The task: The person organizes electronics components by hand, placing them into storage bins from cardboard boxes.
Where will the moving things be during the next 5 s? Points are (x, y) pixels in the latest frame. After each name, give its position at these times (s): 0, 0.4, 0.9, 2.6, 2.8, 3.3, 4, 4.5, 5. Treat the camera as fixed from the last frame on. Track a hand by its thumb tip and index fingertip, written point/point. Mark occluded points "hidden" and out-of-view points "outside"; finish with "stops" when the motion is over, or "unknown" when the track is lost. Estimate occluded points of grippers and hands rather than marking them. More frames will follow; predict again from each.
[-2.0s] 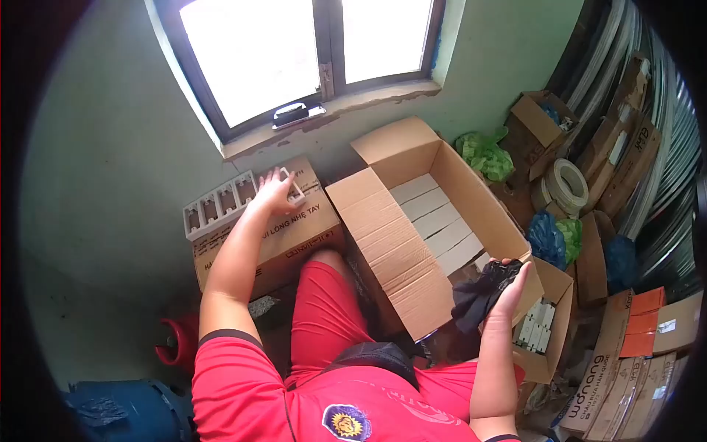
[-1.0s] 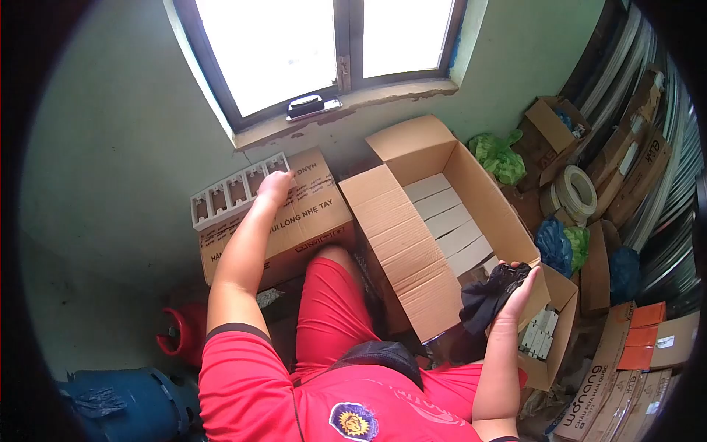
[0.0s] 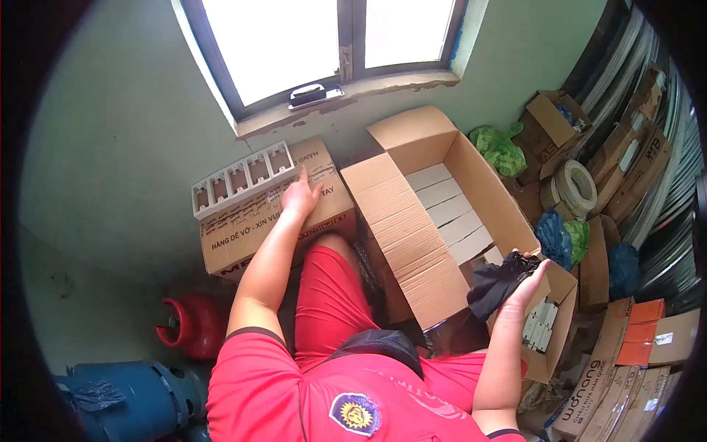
black cloth: (497, 282) (548, 282) (570, 290) (585, 297) (586, 288) (491, 254) (529, 263) (516, 276) (525, 266)
white plastic socket box: (493, 256) (493, 256) (493, 256) (494, 263) (520, 243) (477, 243) (488, 252) (484, 300) (479, 287)
left hand: (321, 187)/(301, 166) (383, 195)/(375, 176) (491, 256)/(495, 251) (488, 268)/(494, 261) (520, 240)/(530, 227) (482, 209)/(477, 196) (493, 231)/(488, 206) (498, 283)/(503, 273) (498, 260)/(496, 261)
right hand: (548, 259)/(529, 255) (589, 288)/(570, 257) (588, 304)/(591, 280) (591, 283)/(594, 275) (602, 293)/(605, 274) (515, 264)/(504, 237) (530, 276)/(547, 245) (529, 288)/(511, 263) (524, 279)/(525, 257)

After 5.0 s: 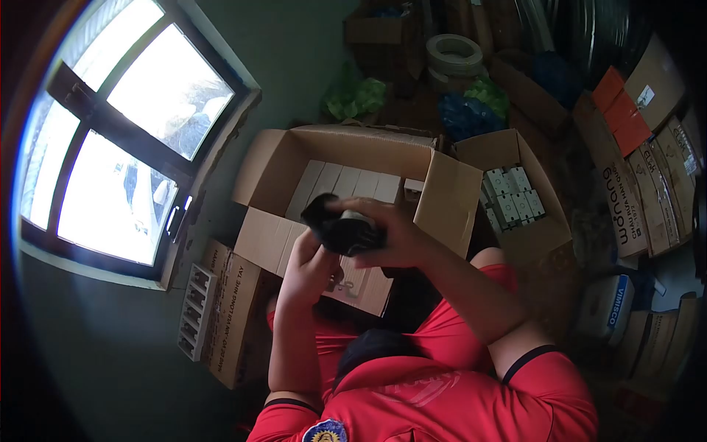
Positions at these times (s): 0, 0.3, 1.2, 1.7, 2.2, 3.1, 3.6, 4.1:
black cloth: (344, 227) (390, 198) (370, 215) (367, 216) (360, 235) (428, 190) (393, 204) (414, 212)
white plastic socket box: (351, 265) (362, 250) (329, 194) (325, 184) (292, 188) (361, 204) (347, 198) (369, 219)
left hand: (336, 234)/(344, 231) (341, 216)/(356, 223) (316, 184)/(331, 175) (303, 178)/(325, 171) (272, 184)/(303, 175) (311, 193)/(337, 176) (331, 191)/(331, 202) (354, 217)/(357, 225)
right hand: (348, 242)/(341, 215) (378, 201)/(378, 204) (368, 229)/(374, 175) (367, 228)/(360, 186) (360, 263)/(347, 207) (419, 175)/(418, 182) (387, 218)/(385, 165) (396, 217)/(399, 191)

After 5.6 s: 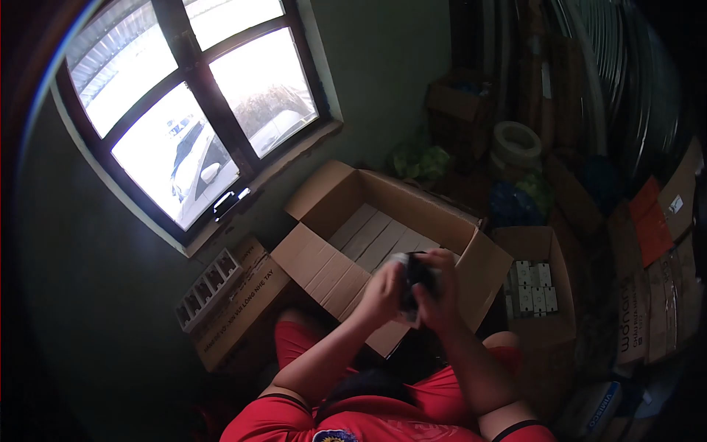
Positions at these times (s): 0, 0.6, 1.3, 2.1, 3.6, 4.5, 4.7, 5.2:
black cloth: (416, 281) (406, 278) (409, 277) (401, 267) (437, 256) (492, 243) (491, 243) (482, 235)
white plastic socket box: (402, 287) (381, 266) (305, 243) (253, 250) (241, 252) stops
white plastic socket box: hidden hidden (447, 256) (447, 256) (447, 256) (447, 256) (444, 256) (430, 235)
left hand: (397, 262)/(409, 270) (359, 248)/(372, 250) (311, 262)/(308, 224) (253, 258)/(247, 234) (241, 253)/(242, 241) (451, 260)/(451, 260) (453, 257)/(454, 256) (429, 225)/(433, 213)
right hand: (415, 283)/(423, 255) (397, 283)/(408, 258) (399, 271)/(404, 264) (394, 254)/(400, 251) (440, 227)/(440, 229) (519, 217)/(502, 213) (516, 217)/(500, 215) (514, 216)/(499, 208)

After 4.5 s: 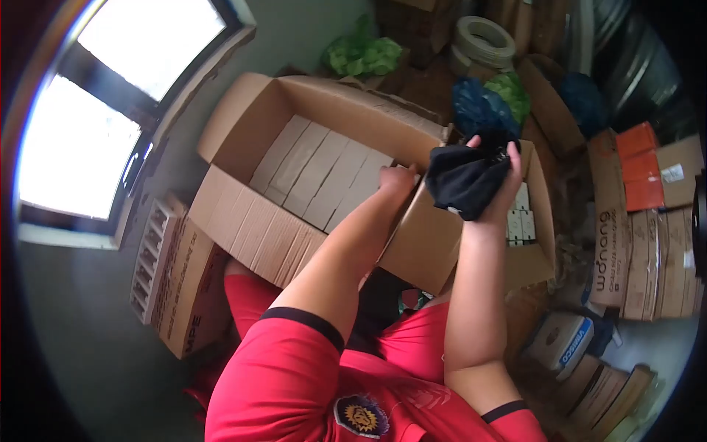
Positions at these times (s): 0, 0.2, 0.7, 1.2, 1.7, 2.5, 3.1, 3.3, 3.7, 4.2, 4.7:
black cloth: (468, 177) (465, 175) (453, 162) (297, 244) (348, 240) (332, 271) (339, 261) (333, 254) (383, 238) (347, 252) (413, 267)
white plastic socket box: (402, 171) (400, 174) (374, 169) (265, 233) (320, 282) (324, 279) (328, 292) (335, 287) (326, 261) (301, 241) (342, 262)
left hand: (408, 179)/(408, 177) (411, 175)/(412, 174) (372, 153)/(377, 132) (234, 221)/(238, 208) (315, 249)/(298, 211) (315, 257)/(280, 203) (329, 256)/(330, 244) (333, 258)/(330, 250) (302, 231)/(294, 193) (280, 235)/(258, 203) (326, 255)/(281, 210)
right hand: (511, 145)/(484, 135) (504, 142)/(479, 136) (500, 139)/(478, 125) (283, 257)/(291, 212) (347, 254)/(347, 208) (329, 290)/(316, 248) (324, 276)/(317, 231) (322, 270)/(323, 241) (420, 195)/(388, 191) (341, 262)/(342, 226) (463, 197)/(406, 210)

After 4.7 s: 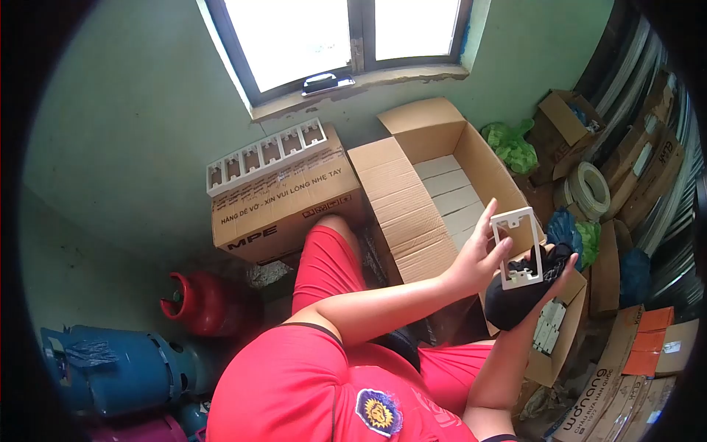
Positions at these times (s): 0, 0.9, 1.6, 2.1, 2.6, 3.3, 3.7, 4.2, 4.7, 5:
black cloth: (527, 284) (525, 262) (509, 257) (462, 264) (435, 272) (518, 302) (514, 302) stops
white plastic socket box: (517, 248) (496, 265) (496, 245) (453, 226) (381, 215) (211, 169) stops
left hand: (506, 240)/(494, 201) (502, 261)/(502, 249) (496, 231)/(495, 203) (446, 215)/(436, 184) (384, 251)/(394, 181) (211, 189)/(210, 174) (211, 190)/(213, 180) stops
right hand: (573, 256)/(547, 246) (521, 245)/(518, 251) (528, 257)/(538, 220) (476, 248)/(478, 234) (451, 237)/(452, 230) (547, 285)/(543, 282) (542, 283)/(541, 281) stops

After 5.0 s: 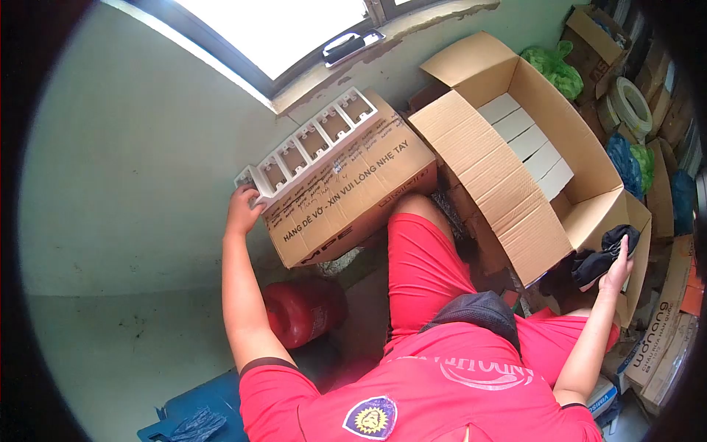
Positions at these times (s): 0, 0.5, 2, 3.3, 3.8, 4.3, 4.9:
black cloth: (601, 256) (601, 256) (602, 255) (603, 256) (602, 257) (603, 255) (627, 245)
left hand: (264, 205)/(258, 196) (264, 203)/(256, 197) (264, 199)/(253, 198) (324, 189)/(317, 176) (340, 177)/(332, 161) (364, 161)/(352, 147) (408, 140)/(398, 138)
right hand: (626, 237)/(626, 231) (627, 237)/(625, 230) (625, 236)/(625, 229) (626, 239)/(625, 231) (625, 238)/(624, 232) (625, 235)/(623, 228) (660, 232)/(653, 221)

